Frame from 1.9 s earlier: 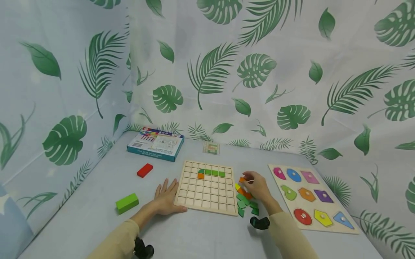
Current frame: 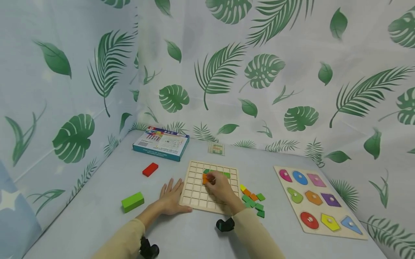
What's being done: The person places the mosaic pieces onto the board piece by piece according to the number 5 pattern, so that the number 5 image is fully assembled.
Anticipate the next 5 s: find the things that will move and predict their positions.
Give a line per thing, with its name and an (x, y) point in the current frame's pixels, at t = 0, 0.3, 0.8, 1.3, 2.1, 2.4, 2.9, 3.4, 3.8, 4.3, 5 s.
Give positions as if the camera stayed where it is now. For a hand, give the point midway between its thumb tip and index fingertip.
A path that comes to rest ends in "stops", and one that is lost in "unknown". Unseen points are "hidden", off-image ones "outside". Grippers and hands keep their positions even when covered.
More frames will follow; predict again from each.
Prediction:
orange square tile: (254, 197) (254, 197) (254, 197) (254, 197) (254, 197) (254, 197) (253, 197) (254, 191) (245, 189) (233, 185) (218, 184)
right hand: (213, 179) (212, 180) (220, 178) (233, 178) (258, 186) (260, 192) (260, 194) (260, 189) (252, 186) (240, 184) (225, 182)

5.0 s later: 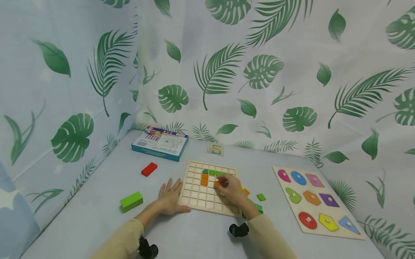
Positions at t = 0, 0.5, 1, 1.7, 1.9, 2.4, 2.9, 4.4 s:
left hand: (194, 194) (194, 194) (194, 193) (191, 183) (193, 184) (193, 187) (194, 190) (188, 198)
right hand: (224, 182) (218, 181) (218, 179) (219, 179) (226, 175) (250, 180) (250, 183) (254, 182)

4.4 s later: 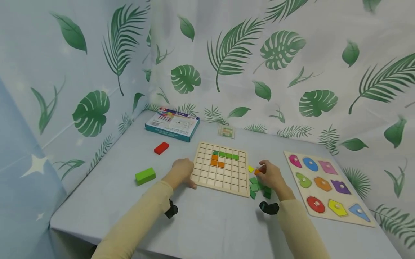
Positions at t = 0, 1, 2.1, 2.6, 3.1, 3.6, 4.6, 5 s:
orange square tile: (257, 171) (237, 163) (228, 166) stops
right hand: (265, 167) (245, 160) (236, 164) (237, 163) (257, 162) (260, 166) (261, 169) (258, 168)

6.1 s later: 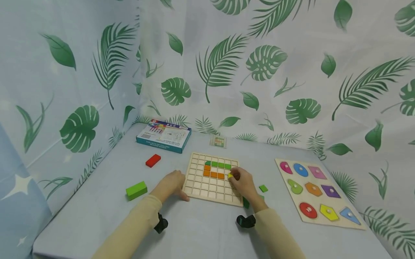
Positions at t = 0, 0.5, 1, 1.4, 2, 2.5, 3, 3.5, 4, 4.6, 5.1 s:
green square tile: hidden hidden hidden hidden (247, 189) (247, 189) (246, 188) (246, 186) (243, 180) (231, 182) (228, 183)
right hand: (237, 173) (234, 174) (235, 174) (243, 173) (251, 180) (256, 185) (255, 186) (254, 183) (252, 178) (239, 179) (237, 180)

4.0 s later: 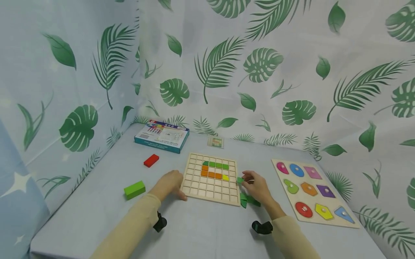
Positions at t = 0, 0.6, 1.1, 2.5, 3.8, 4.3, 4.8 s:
green square tile: (240, 180) (228, 182) stops
green square tile: (244, 196) hidden hidden (244, 195) (233, 187) (228, 189) (226, 189)
right hand: (249, 177) (236, 178) (234, 180) (248, 191) (241, 184) (235, 186) (234, 187)

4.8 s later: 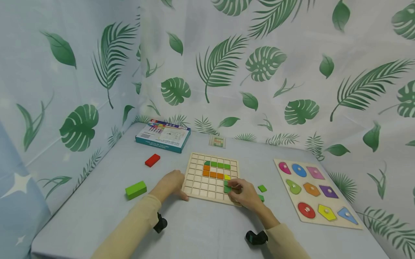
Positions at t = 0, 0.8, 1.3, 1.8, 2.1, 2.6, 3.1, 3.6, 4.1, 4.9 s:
green quarter-circle tile: (246, 204) (246, 204) (246, 204) (246, 203) (247, 204) (245, 205) (231, 196) (227, 196) stops
right hand: (235, 188) (251, 185) (250, 198) (252, 203) (254, 204) (252, 203) (238, 196) (234, 196) (234, 195) (259, 184)

